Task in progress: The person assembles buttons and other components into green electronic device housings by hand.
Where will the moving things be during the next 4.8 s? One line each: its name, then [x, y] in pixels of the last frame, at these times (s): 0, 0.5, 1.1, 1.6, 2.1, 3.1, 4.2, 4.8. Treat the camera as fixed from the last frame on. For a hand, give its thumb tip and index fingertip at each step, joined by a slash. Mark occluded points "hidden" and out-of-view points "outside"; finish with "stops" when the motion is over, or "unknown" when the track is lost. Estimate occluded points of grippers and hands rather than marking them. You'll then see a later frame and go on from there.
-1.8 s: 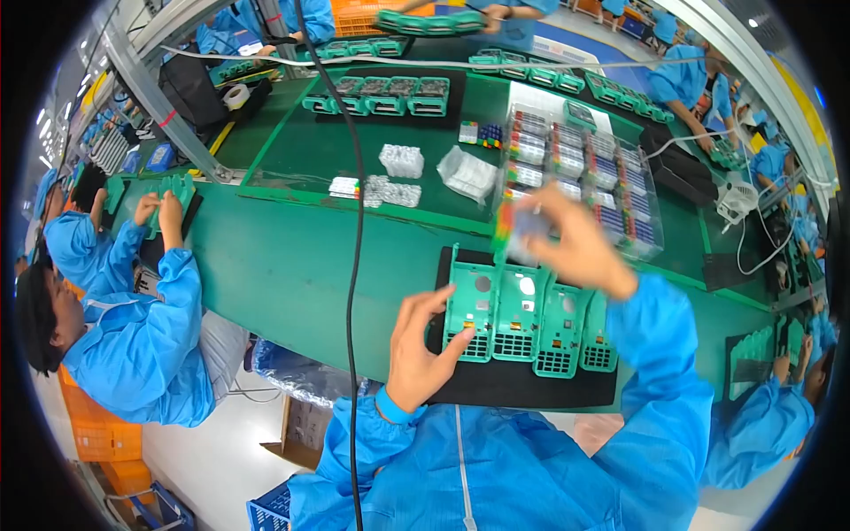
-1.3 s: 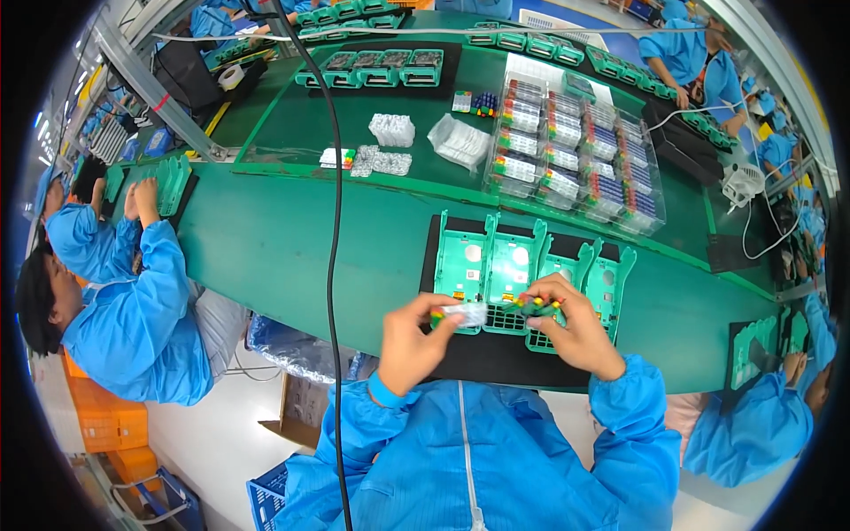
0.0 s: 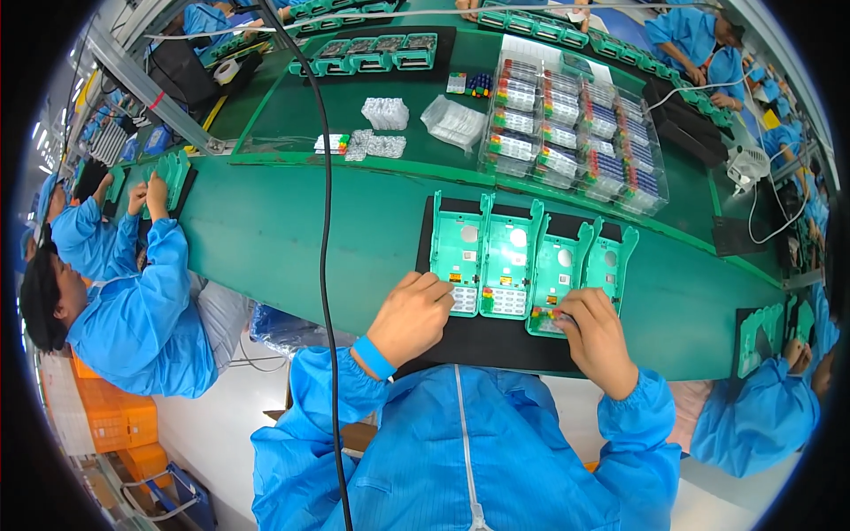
white keypad with colored buttons: [562, 317] [596, 315] [595, 314] hidden hidden [601, 317] [601, 317] hidden
translucent keypad membrane: hidden hidden hidden hidden hidden hidden [505, 300] [528, 294]
translucent keypad membrane: [385, 146] [385, 146] [385, 146] [387, 145] [405, 182] [516, 302] [504, 323] [605, 311]
left hand: [435, 312]/[447, 304] [540, 336]/[555, 323] [533, 344]/[548, 325] [400, 295]/[403, 273] [387, 289]/[385, 274] [451, 301]/[452, 284] [450, 297]/[450, 292] [538, 299]/[542, 289]
right hand: [560, 327]/[559, 310] [603, 323]/[595, 297] [613, 317]/[603, 296] [390, 161]/[383, 140] [427, 198]/[421, 178] [528, 322]/[530, 302] [522, 337]/[507, 308] [591, 332]/[589, 298]

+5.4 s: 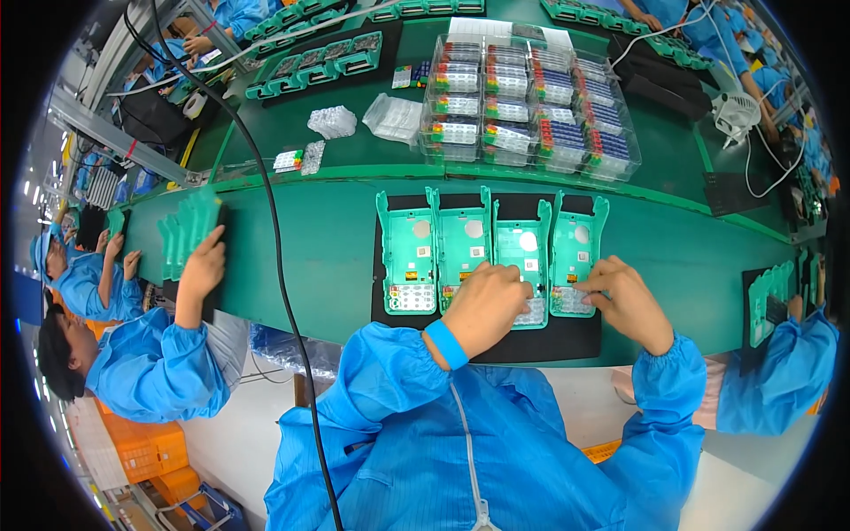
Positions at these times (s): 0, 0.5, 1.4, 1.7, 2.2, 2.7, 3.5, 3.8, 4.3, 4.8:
black tray with four green housings: [487, 275] [487, 275] [487, 275] [490, 276] [619, 277] [664, 274] stops
black tray with four green housings: [190, 250] [190, 250] [190, 250] [190, 250] [190, 250] [190, 250] [364, 284] [458, 269] [488, 262] [488, 262]
translucent keypad membrane: [534, 300] [618, 309] stops
translucent keypad membrane: [530, 311] [531, 311] [650, 329] stops
translucent keypad membrane: [572, 300] [569, 295] [560, 302] [683, 319] stops
white keypad with colored buttons: hidden hidden hidden hidden hidden hidden hidden hidden [446, 129] [467, 140]
left hand: [525, 308]/[526, 300] [515, 314]/[514, 314] [463, 297]/[462, 282] [411, 298]/[374, 257] [569, 299]/[564, 253] [462, 417]/[473, 401] [339, 301]/[285, 259] [424, 285]/[366, 243] [434, 170]/[430, 160] [459, 114]/[463, 107]
right hand: [592, 300]/[581, 288] [593, 323]/[579, 312] [590, 322]/[581, 299] [559, 338]/[546, 312] [664, 336]/[661, 323] [505, 310]/[492, 276] [423, 384]/[399, 308] [534, 364]/[508, 305] [529, 134]/[529, 125] [519, 142]/[515, 131]

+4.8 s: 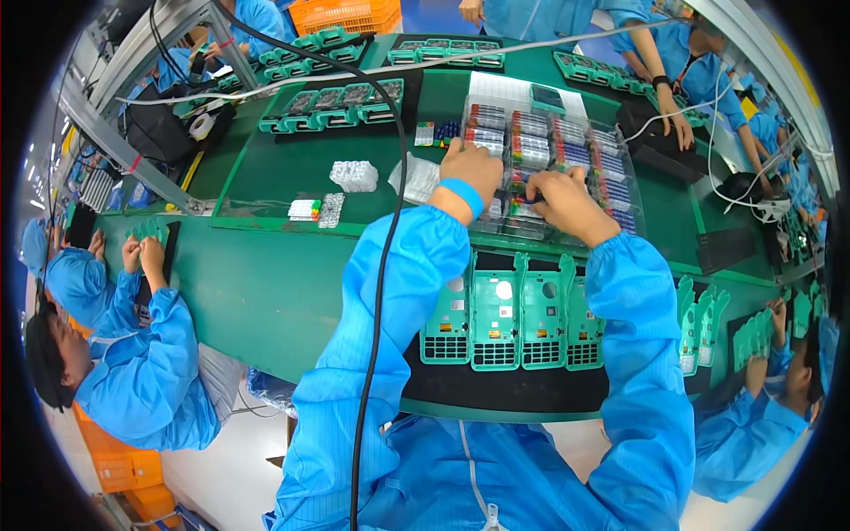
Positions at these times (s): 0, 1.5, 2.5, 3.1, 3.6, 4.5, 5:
white keypad with colored buttons: [487, 207] [451, 353] [436, 346] stops
white keypad with colored buttons: [527, 210] [510, 362] [545, 362] [551, 371] [547, 371] [587, 354] [586, 354]
left hand: [481, 180]/[485, 173] [448, 349]/[445, 342] [485, 358]/[501, 351] [485, 363]/[505, 350] [489, 370]/[509, 357] [476, 353]/[490, 355] [489, 362]/[502, 358]
right hand: [536, 212]/[534, 202] [513, 368]/[516, 349] [554, 358]/[540, 343] [561, 379]/[555, 364] [565, 375]/[555, 362] [614, 365]/[601, 349] [606, 357]/[593, 340]

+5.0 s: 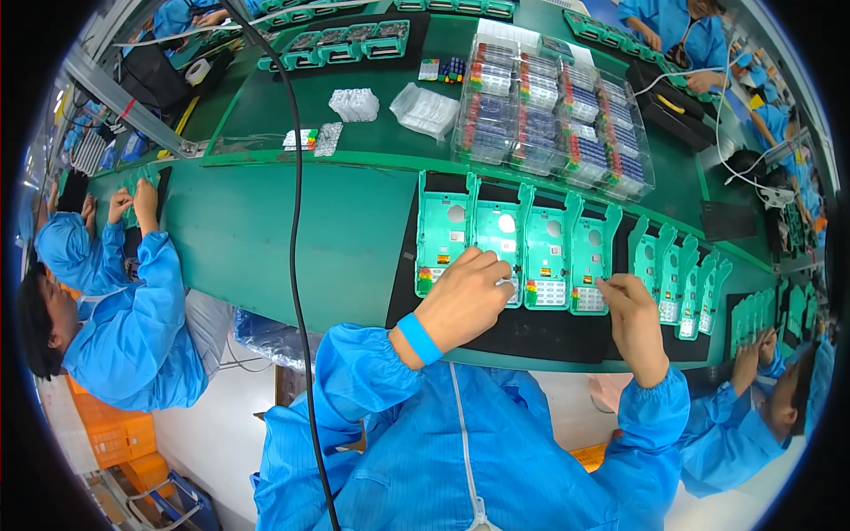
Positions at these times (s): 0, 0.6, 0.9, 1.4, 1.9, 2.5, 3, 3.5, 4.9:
white keypad with colored buttons: [429, 280] [459, 280] [457, 279] [465, 285] [465, 285] hidden hidden hidden hidden
translucent keypad membrane: hidden hidden hidden [350, 105] [355, 139] [491, 283] [495, 311] [561, 290] [593, 297]
left hand: [487, 300]/[501, 297] [433, 289]/[448, 287] [441, 304]/[463, 288] [446, 313]/[465, 295] [431, 328]/[443, 304] [442, 281]/[443, 266] [465, 277]/[464, 264] [491, 291]/[493, 285] [540, 294]/[543, 286]
right hand: [610, 305]/[597, 285] [573, 291]/[559, 275] [467, 177]/[449, 156] [356, 105]/[356, 97] [373, 154]/[368, 132] [500, 303]/[500, 280] [509, 322]/[508, 303] [555, 311]/[550, 274] [604, 316]/[595, 302]

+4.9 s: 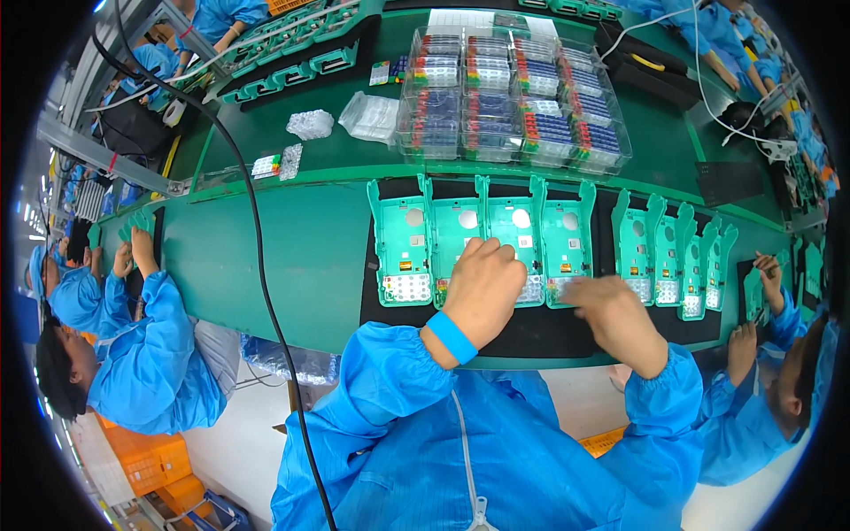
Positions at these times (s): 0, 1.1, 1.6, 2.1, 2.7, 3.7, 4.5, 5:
black tray with four green housings: [485, 263] [485, 263] [482, 264] [450, 282] [467, 294] [778, 310] stops
translucent keypad membrane: [527, 289] [523, 291] [697, 305] stops
translucent keypad membrane: [566, 289] [568, 289] [726, 292] stops
clear plastic bag: [371, 117] [371, 117] [371, 117] [371, 117] [371, 117] [371, 117] [376, 112] [327, 199]
left hand: [517, 289]/[519, 280] [501, 282]/[504, 275] [382, 267]/[357, 239] [358, 294]/[346, 257] [376, 305]/[350, 243] [538, 297]/[537, 285] [336, 284]/[333, 288] [342, 290]/[323, 272]
right hand: [588, 306]/[575, 293] [585, 317]/[575, 293] [586, 290]/[599, 255] [556, 295]/[574, 269] [571, 316]/[595, 275] [691, 239]/[698, 204] [393, 150]/[381, 88] [363, 225]/[331, 165]

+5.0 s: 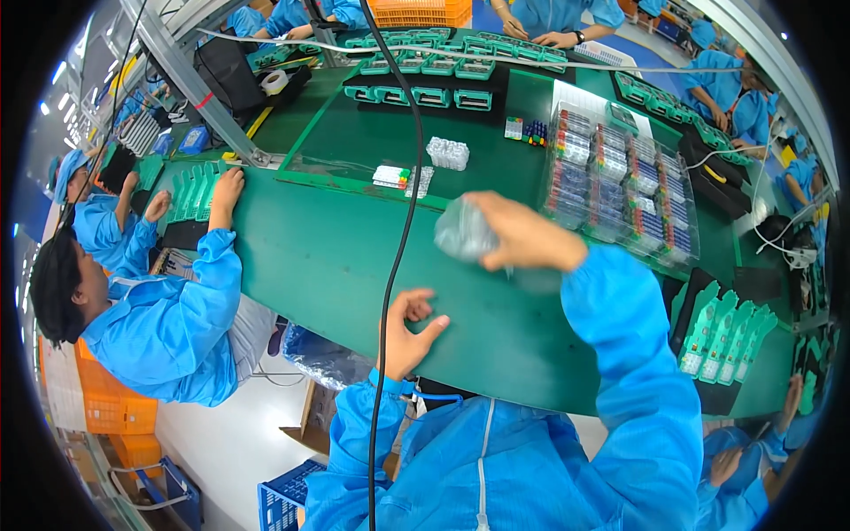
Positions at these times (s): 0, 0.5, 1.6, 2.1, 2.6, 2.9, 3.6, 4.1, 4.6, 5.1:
clear plastic bag: [465, 230] [525, 343] [532, 347] [551, 330] [527, 322] [498, 287] stops
stack of translucent keypad membranes: hidden [519, 342] [526, 345] [542, 337] [560, 324] [561, 326] [552, 369] [536, 350] [524, 335] [515, 213]
left hand: [445, 317]/[429, 296] [533, 378]/[510, 302] [516, 373]/[521, 301] [515, 355]/[509, 311] [466, 310]/[461, 304] [444, 299]/[452, 284] [575, 401]/[563, 348] [507, 326]/[527, 332] [499, 305]/[516, 317] [466, 279]/[473, 254]
right hand: [488, 263]/[470, 199] [514, 389]/[530, 282] [548, 365]/[535, 315] [562, 354]/[558, 297] [571, 344]/[572, 296] [576, 346]/[573, 296] [556, 356]/[535, 319] [523, 364]/[541, 322] [508, 356]/[531, 303] [513, 247]/[534, 177]

